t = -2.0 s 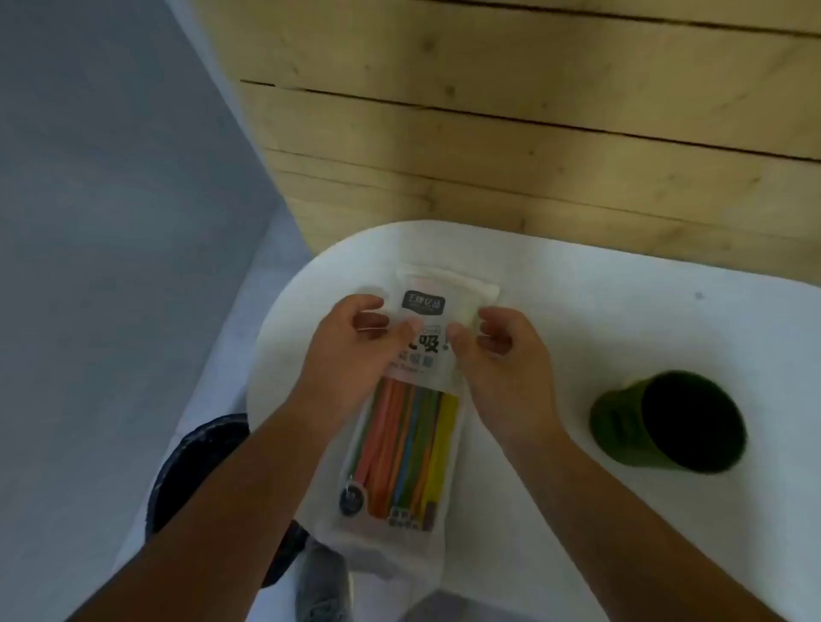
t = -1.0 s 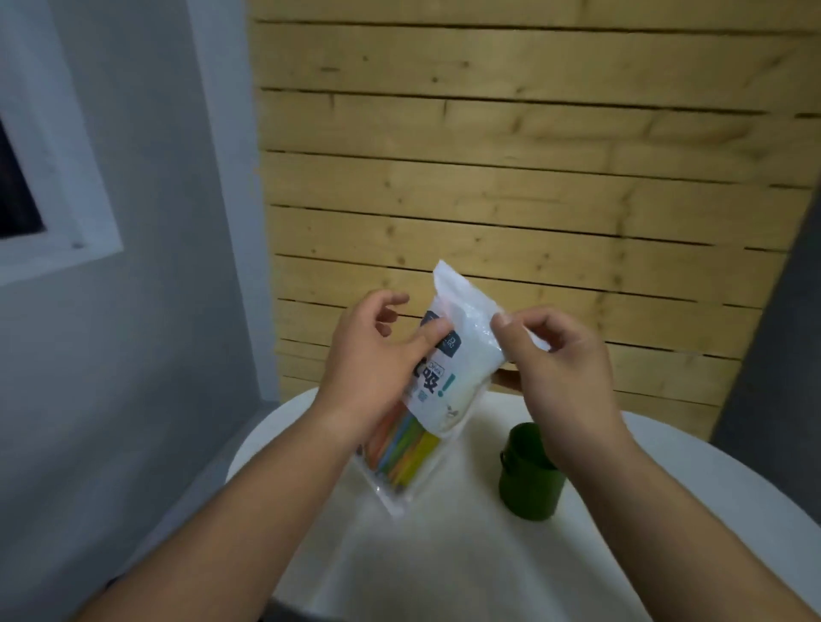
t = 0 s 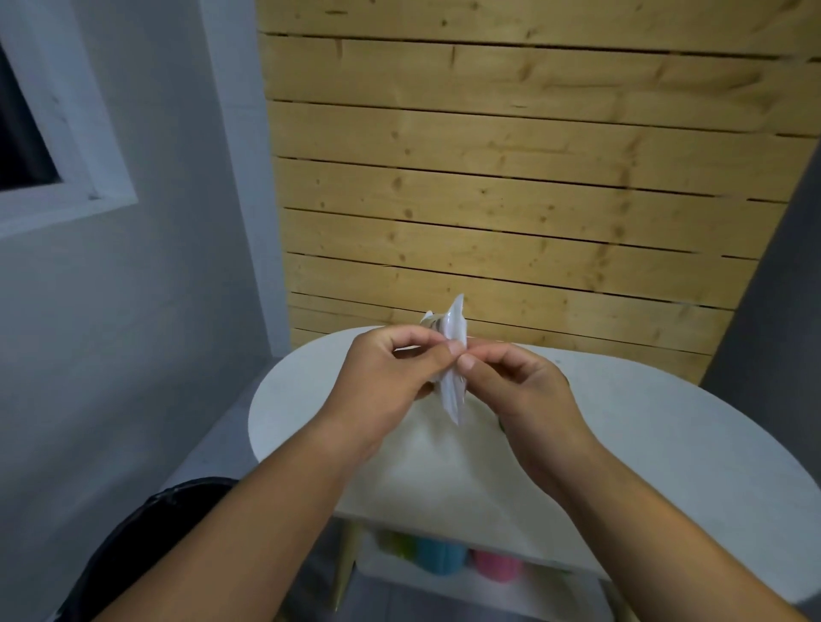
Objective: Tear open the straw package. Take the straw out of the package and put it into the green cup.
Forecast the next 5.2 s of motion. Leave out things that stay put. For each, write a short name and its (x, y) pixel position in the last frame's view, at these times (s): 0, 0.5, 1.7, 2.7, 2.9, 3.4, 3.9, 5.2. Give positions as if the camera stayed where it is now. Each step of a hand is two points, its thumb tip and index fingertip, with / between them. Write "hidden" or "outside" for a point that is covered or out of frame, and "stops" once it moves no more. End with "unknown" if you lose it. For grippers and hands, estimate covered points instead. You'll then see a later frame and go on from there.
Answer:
white plastic straw package: (450, 355) (457, 359) (450, 356) (427, 249) (384, 307) (368, 341) (357, 342) (350, 359)
bunch of orange and pink straws: hidden hidden hidden hidden hidden (511, 352) (511, 349) (547, 333)
left hand: (458, 345)/(456, 350) (454, 350)/(465, 356) (433, 336)/(480, 364) (487, 284)/(463, 259) (446, 310)/(439, 299) (421, 326)/(414, 319) (411, 326)/(403, 319) (398, 339)/(391, 333)
right hand: (460, 360)/(454, 358) (464, 359)/(455, 371) (511, 339)/(510, 345) (532, 355)/(497, 343) (535, 346)/(500, 349) (517, 335)/(512, 343) (528, 345)/(522, 349) (582, 310)/(560, 321)

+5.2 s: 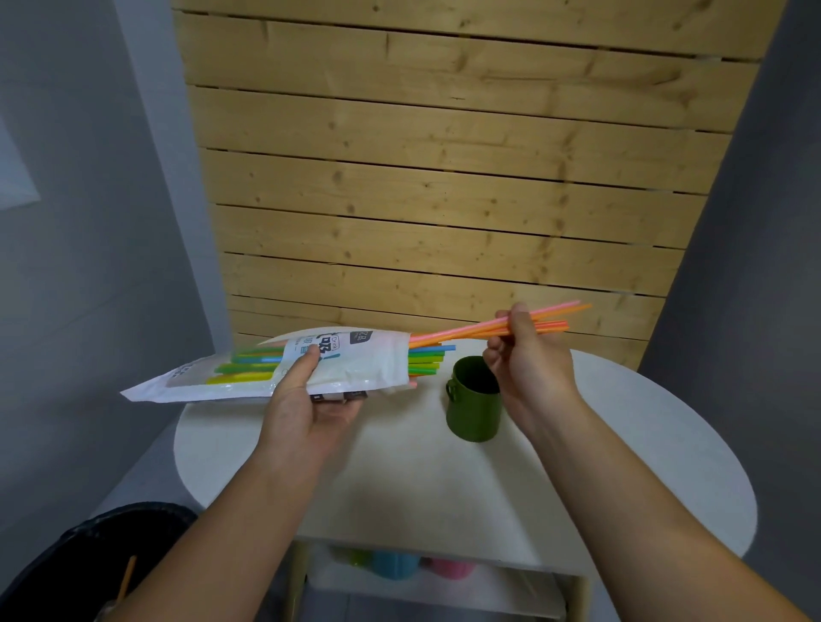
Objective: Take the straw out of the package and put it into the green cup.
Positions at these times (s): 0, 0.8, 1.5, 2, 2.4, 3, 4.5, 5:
white plastic straw package: (280, 367) (291, 372) (287, 378) (295, 377) (288, 360) (293, 357) (293, 373) (297, 373)
bunch of orange and pink straws: (481, 330) (608, 329) (513, 322) (500, 327) (507, 318) stops
bunch of blue, pink and green straws: hidden hidden hidden hidden hidden (451, 355) (577, 304) (617, 295)
left hand: (331, 342)/(326, 336) (349, 351)/(343, 344) (346, 359)/(341, 352) (350, 360)/(347, 352) (345, 340)/(343, 332) (350, 338)/(346, 328) (350, 353)/(343, 347) (354, 355)/(349, 348)
right hand: (517, 305)/(496, 317) (640, 293)/(612, 316) (499, 312)/(495, 324) (486, 318)/(492, 331) (527, 294)/(512, 328) (462, 336)/(456, 365) (626, 267)/(601, 279) (671, 256)/(643, 271)

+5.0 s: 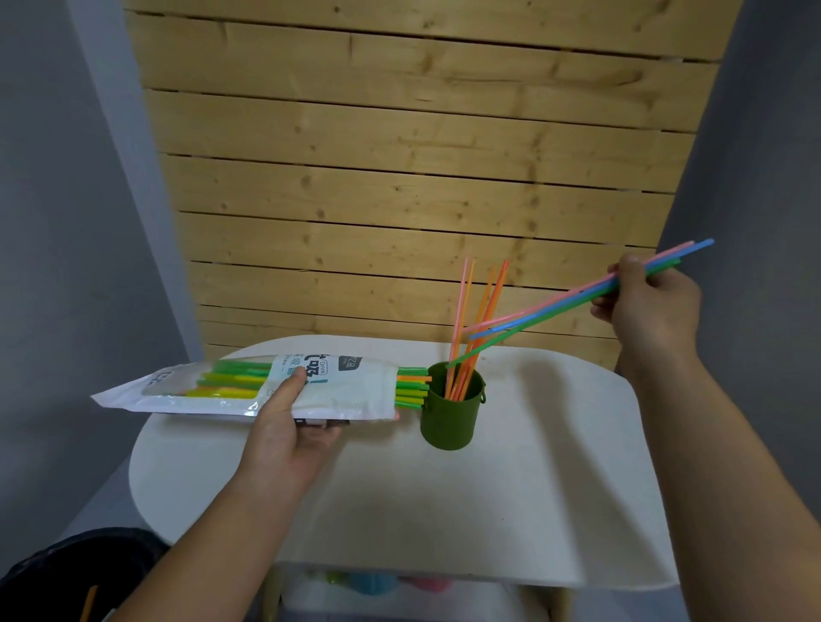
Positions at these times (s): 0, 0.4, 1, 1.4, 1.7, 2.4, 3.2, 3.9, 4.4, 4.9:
white plastic straw package: (257, 387) (254, 387) (250, 387) (266, 373) (263, 374) (240, 379) (254, 377) (240, 391) (248, 393) (271, 391)
bunch of blue, pink and green straws: (577, 298) (498, 330) (482, 333) stops
bunch of green straws with one orange: hidden hidden hidden hidden (427, 365) (415, 351) (425, 359) (495, 324) (545, 328) (586, 334)
left hand: (318, 366)/(313, 359) (317, 367)/(313, 361) (310, 365)/(305, 357) (324, 355)/(321, 347) (319, 356)/(319, 344) (300, 354)/(299, 347) (314, 353)/(312, 345) (298, 364)/(293, 358) (304, 368)/(300, 361) (328, 370)/(324, 362)
right hand: (634, 256)/(609, 271) (502, 297)/(496, 318) (479, 332)/(496, 333) (453, 328)/(444, 362) (437, 340)/(433, 370) (512, 307)/(485, 343) (443, 345)/(437, 357) (538, 298)/(528, 313) (600, 295)/(591, 307) (650, 302)/(642, 314)

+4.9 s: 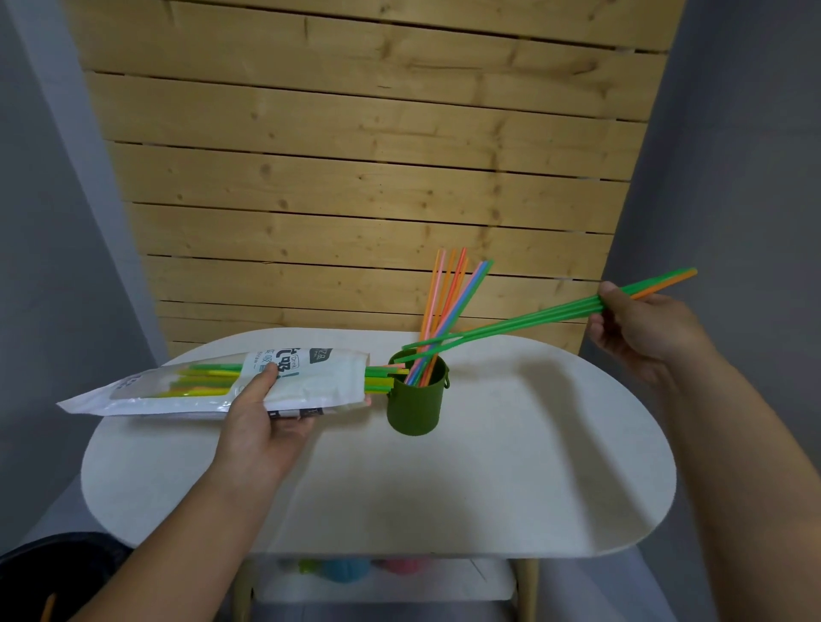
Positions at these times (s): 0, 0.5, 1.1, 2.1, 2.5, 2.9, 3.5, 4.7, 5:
white plastic straw package: (228, 383) (228, 387) (253, 394) (228, 401) (230, 401) (229, 401) (232, 398) (190, 376) (187, 375)
bunch of green straws with one orange: (541, 317) (570, 322) (588, 345) (450, 313) (440, 317) (443, 320) (457, 341) stops
left hand: (288, 360)/(284, 352) (291, 363)/(289, 356) (312, 374)/(307, 365) (289, 384)/(287, 374) (289, 381)/(288, 372) (291, 380)/(289, 372) (296, 378)/(292, 368) (254, 350)/(250, 343) (249, 348)/(246, 342)
right hand: (599, 284)/(592, 296) (619, 287)/(620, 299) (626, 303)/(630, 319) (464, 292)/(472, 307) (455, 283)/(460, 296) (454, 282)/(481, 284) (494, 273)/(554, 250) (434, 309)/(425, 339) (381, 336)/(389, 362)

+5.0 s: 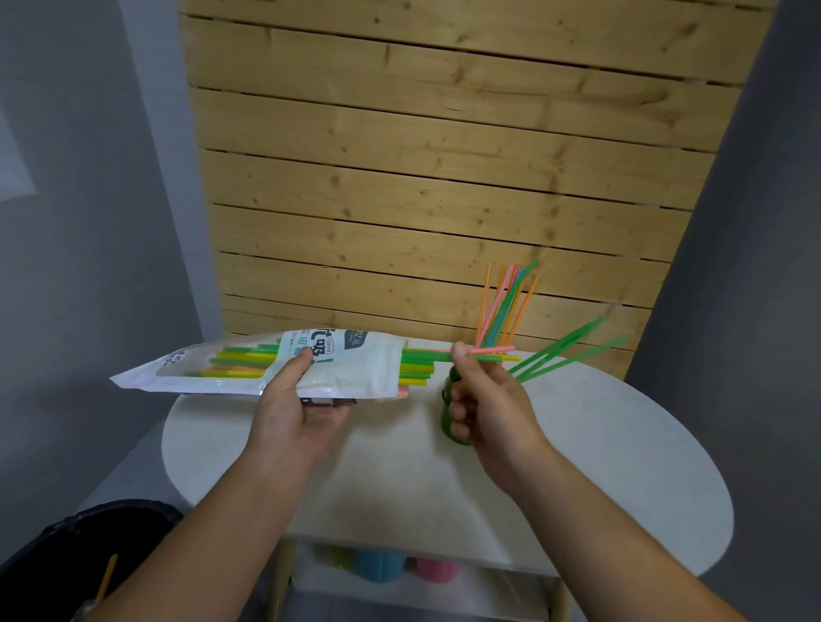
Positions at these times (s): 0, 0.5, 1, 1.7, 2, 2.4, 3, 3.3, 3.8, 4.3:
white plastic straw package: (269, 364) (271, 373) (265, 385) (287, 384) (276, 383) (274, 384) (281, 385) (286, 383) (288, 374) (280, 375)
bunch of yellow, green and pink straws: (423, 355) (441, 344) (524, 319) (573, 327) (533, 323) (511, 325) (514, 326) (518, 320) stops
left hand: (325, 345)/(320, 339) (327, 357)/(323, 351) (317, 361)/(312, 355) (343, 366)/(338, 359) (331, 366)/(328, 357) (329, 367)/(326, 357) (337, 369)/(335, 358) (342, 366)/(339, 355) (344, 357)/(342, 345) (337, 358)/(333, 349)
right hand: (451, 344)/(454, 370) (473, 322)/(461, 347) (568, 281)/(551, 300) (584, 283)/(589, 318) (530, 286)/(539, 313) (511, 299)/(517, 331) (516, 304)/(552, 277) (545, 303)/(550, 308) (437, 367)/(443, 395) (475, 345)/(469, 372)

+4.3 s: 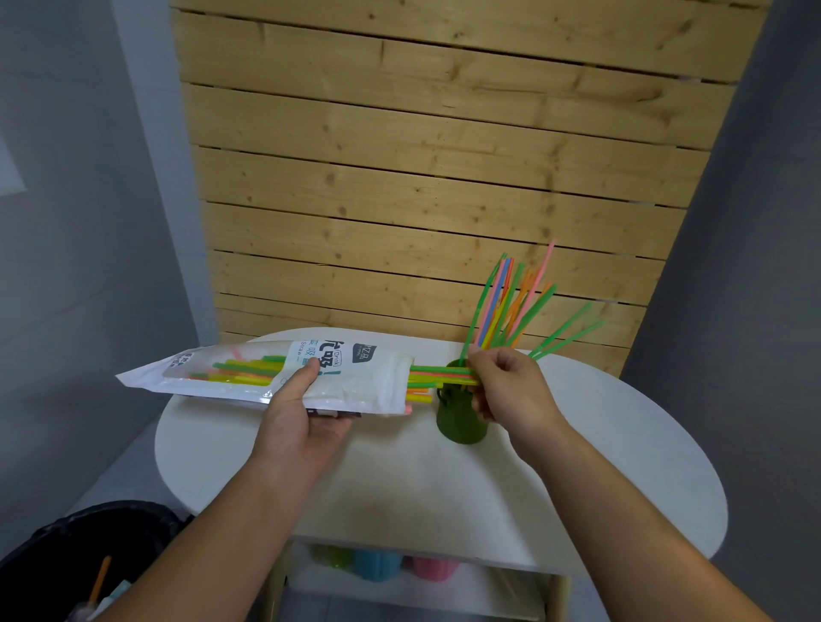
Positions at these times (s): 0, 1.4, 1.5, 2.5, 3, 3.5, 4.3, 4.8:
white plastic straw package: (275, 375) (275, 381) (270, 384) (287, 391) (279, 389) (284, 389) (279, 375) (267, 375)
bunch of green, yellow and orange straws: (434, 376) (441, 355) (443, 352) (578, 337) (520, 338) (509, 336) (536, 333) (536, 333)
left hand: (333, 357)/(328, 347) (331, 362)/(328, 353) (328, 364)/(325, 355) (345, 372)/(339, 363) (337, 374)/(334, 364) (341, 373)/(341, 364) (337, 358)/(334, 348) (326, 358)/(321, 349)
right hand: (472, 343)/(465, 370) (480, 332)/(465, 347) (496, 328)/(476, 345) (625, 299)/(603, 331) (530, 295)/(535, 329) (510, 310)/(523, 312) (422, 357)/(429, 389) (452, 351)/(449, 374)

